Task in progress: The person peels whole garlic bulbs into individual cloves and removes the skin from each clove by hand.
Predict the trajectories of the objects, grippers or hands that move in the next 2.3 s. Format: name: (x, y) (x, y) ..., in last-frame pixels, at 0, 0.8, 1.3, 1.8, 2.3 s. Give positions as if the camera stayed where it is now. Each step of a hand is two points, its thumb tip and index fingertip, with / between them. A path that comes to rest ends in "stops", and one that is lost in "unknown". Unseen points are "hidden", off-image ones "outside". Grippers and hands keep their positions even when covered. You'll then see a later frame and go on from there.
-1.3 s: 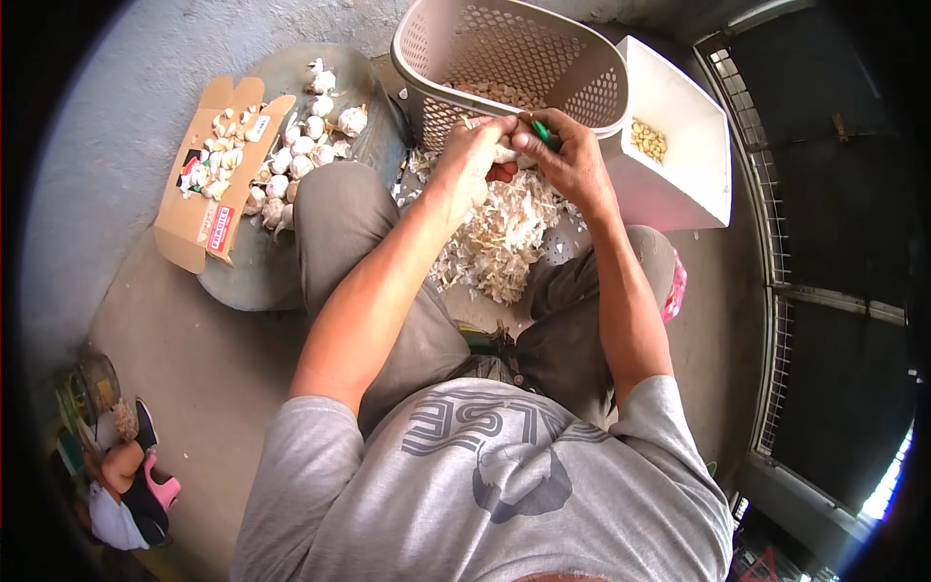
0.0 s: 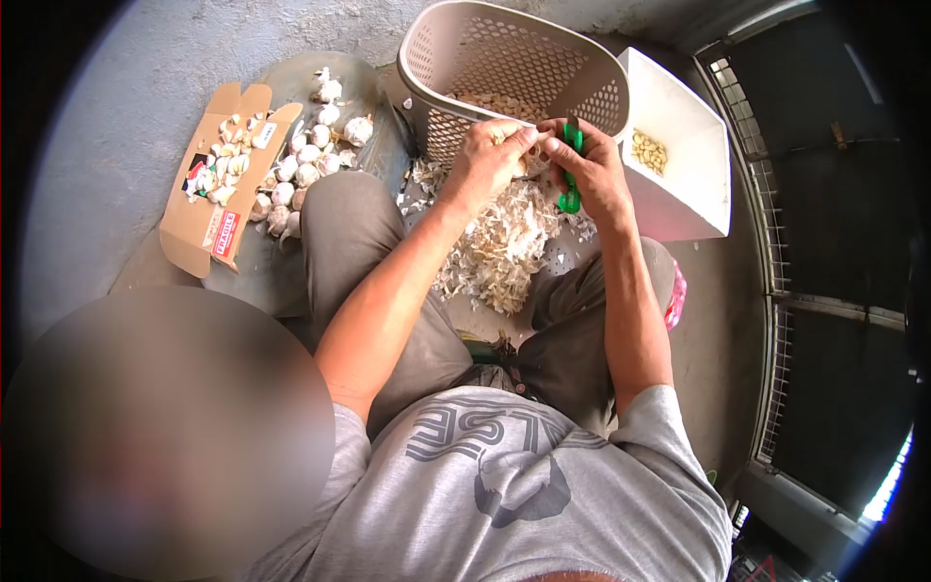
partial white garlic bulb: (524, 150) (511, 159) (401, 119) (375, 101) (349, 109)
small green-handled knife: (572, 157) (554, 178) (461, 208) (446, 182) (431, 156)
left hand: (535, 127)/(539, 147) (516, 113)/(528, 134) (385, 83)/(410, 90) (347, 83)/(381, 80) (324, 90)/(355, 82)
right hand: (548, 136)/(544, 141) (549, 125)/(522, 135) (463, 213)/(461, 212) (416, 200)/(414, 188) (425, 165)/(425, 163)

